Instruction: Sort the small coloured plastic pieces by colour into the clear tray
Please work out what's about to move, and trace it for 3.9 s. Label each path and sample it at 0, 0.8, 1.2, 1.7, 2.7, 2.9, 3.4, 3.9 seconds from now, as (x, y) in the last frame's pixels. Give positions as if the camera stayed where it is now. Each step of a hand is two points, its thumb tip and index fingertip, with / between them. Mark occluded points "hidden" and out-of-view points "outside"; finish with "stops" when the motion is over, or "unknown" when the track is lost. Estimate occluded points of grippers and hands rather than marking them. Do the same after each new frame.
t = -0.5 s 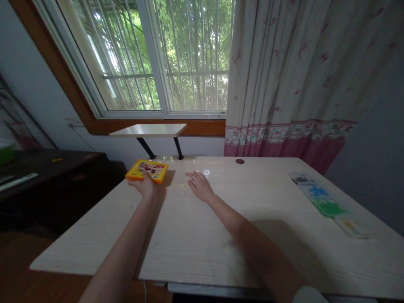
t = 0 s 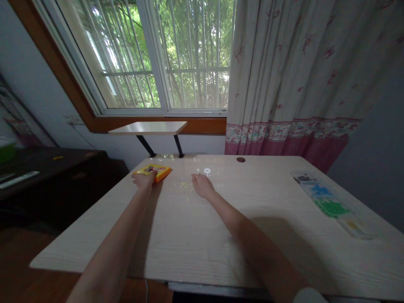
clear plastic case for dark pieces: (304, 178) (304, 178) (304, 178) (304, 177) (209, 175) (209, 175) (207, 173) (177, 173)
clear plastic case for blue pieces: (317, 190) (317, 190) (317, 190) (314, 191) (215, 186) stops
clear plastic case for green pieces: (332, 206) (332, 206) (330, 207) (328, 207) (222, 198) stops
clear plastic case for yellow pieces: (357, 227) (357, 227) (353, 227) (350, 227) (237, 213) (236, 213) (240, 209) (240, 209)
left hand: (157, 171)/(141, 169) (197, 184)/(196, 180) (202, 192)/(201, 184) (199, 184)/(200, 184) (193, 181)/(197, 176) (195, 181)/(199, 171) (205, 179)/(209, 170) (170, 165)/(169, 158)
right hand: (194, 178)/(191, 175) (241, 178)/(234, 177) (313, 202)/(310, 187) (307, 177)/(305, 172) (208, 174)/(210, 169) stops

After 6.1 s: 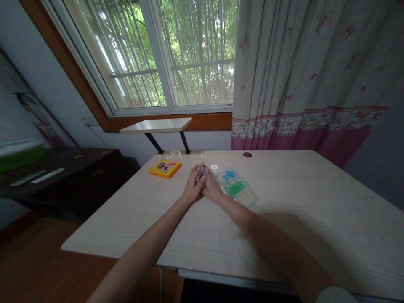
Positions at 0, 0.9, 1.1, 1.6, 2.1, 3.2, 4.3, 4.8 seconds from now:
clear plastic case for dark pieces: (201, 173) (203, 172) (203, 172) (201, 172) (197, 173) (191, 171) (191, 175) (158, 181)
right hand: (198, 183)/(202, 164) (199, 183)/(204, 163) (199, 181)/(204, 163) (199, 183)/(205, 162) (201, 185)/(202, 163) (204, 179)/(203, 163) (198, 182)/(194, 174) (201, 180)/(196, 172)

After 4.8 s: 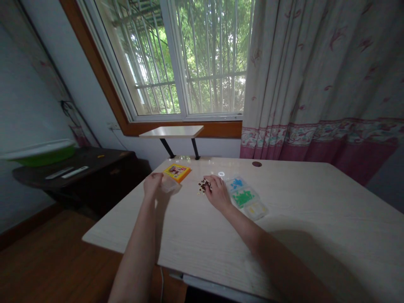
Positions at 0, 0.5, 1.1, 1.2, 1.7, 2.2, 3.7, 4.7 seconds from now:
clear plastic case for blue pieces: (236, 184) (236, 184) (236, 184) (236, 184) (226, 178) hidden (207, 181) (206, 181)
left hand: (165, 172)/(166, 173) (179, 183)/(177, 175) (185, 175)/(181, 170) (184, 175)/(181, 170) (186, 174)/(182, 169) (207, 187)/(204, 166) (210, 191)/(209, 172) (207, 191)/(207, 174)
right hand: (208, 186)/(204, 177) (208, 188)/(203, 180) (208, 186)/(203, 181) (214, 182)/(214, 176) (224, 181)/(227, 171) unknown

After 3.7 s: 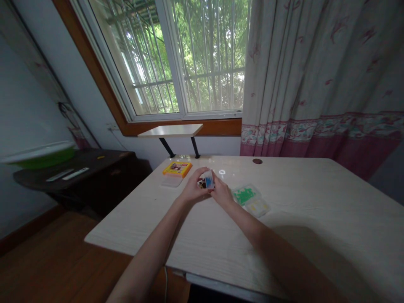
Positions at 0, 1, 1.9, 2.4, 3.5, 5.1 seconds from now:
clear plastic case for blue pieces: (208, 180) (206, 180) (205, 177) (203, 173) (164, 189) (165, 193)
clear plastic case for green pieces: (245, 194) (245, 194) (245, 194) (245, 194) (245, 194) (210, 172)
left hand: (211, 189)/(209, 170) (208, 189)/(208, 172) (200, 183)/(200, 171) (199, 178)/(200, 175) (161, 181)/(155, 181) (210, 176)/(209, 164)
right hand: (212, 189)/(212, 170) (208, 192)/(209, 174) (216, 184)/(213, 170) (213, 184)/(213, 170) (211, 184)/(209, 185) (217, 172)/(215, 167)

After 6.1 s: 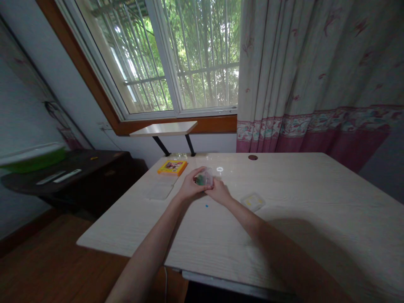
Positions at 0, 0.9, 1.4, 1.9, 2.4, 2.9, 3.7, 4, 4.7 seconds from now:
clear plastic case for green pieces: (205, 178) (205, 178) (201, 175) (199, 170) (203, 166) (198, 167) (142, 211) hidden hidden
left hand: (210, 187)/(206, 169) (209, 187)/(206, 167) (196, 175)/(197, 169) (192, 170)/(193, 166) (201, 174)/(199, 163) (203, 172)/(197, 164) (139, 204)/(125, 203) unknown
right hand: (205, 190)/(204, 183) (206, 189)/(204, 180) (213, 183)/(210, 171) (211, 184)/(210, 170) (210, 181)/(210, 167) (210, 182)/(205, 171) (211, 182)/(206, 172) (211, 182)/(205, 174) (257, 210)/(243, 193)

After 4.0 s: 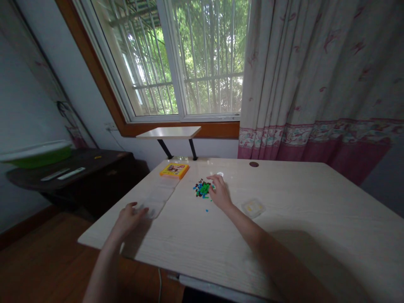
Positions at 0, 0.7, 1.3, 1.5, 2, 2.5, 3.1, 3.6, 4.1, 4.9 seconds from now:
clear plastic case for yellow pieces: (253, 208) (251, 208) (222, 178) (210, 175) (208, 185) (210, 185) (208, 181) (206, 179) (198, 176) hidden
right hand: (212, 187)/(206, 179) (257, 218)/(243, 200) (217, 177)/(219, 170) (212, 175)/(213, 170) (207, 194)/(207, 177) (212, 193)/(209, 177) (218, 187)/(214, 177) (212, 185)/(212, 175) (212, 186)/(211, 174) (194, 201)/(194, 179)

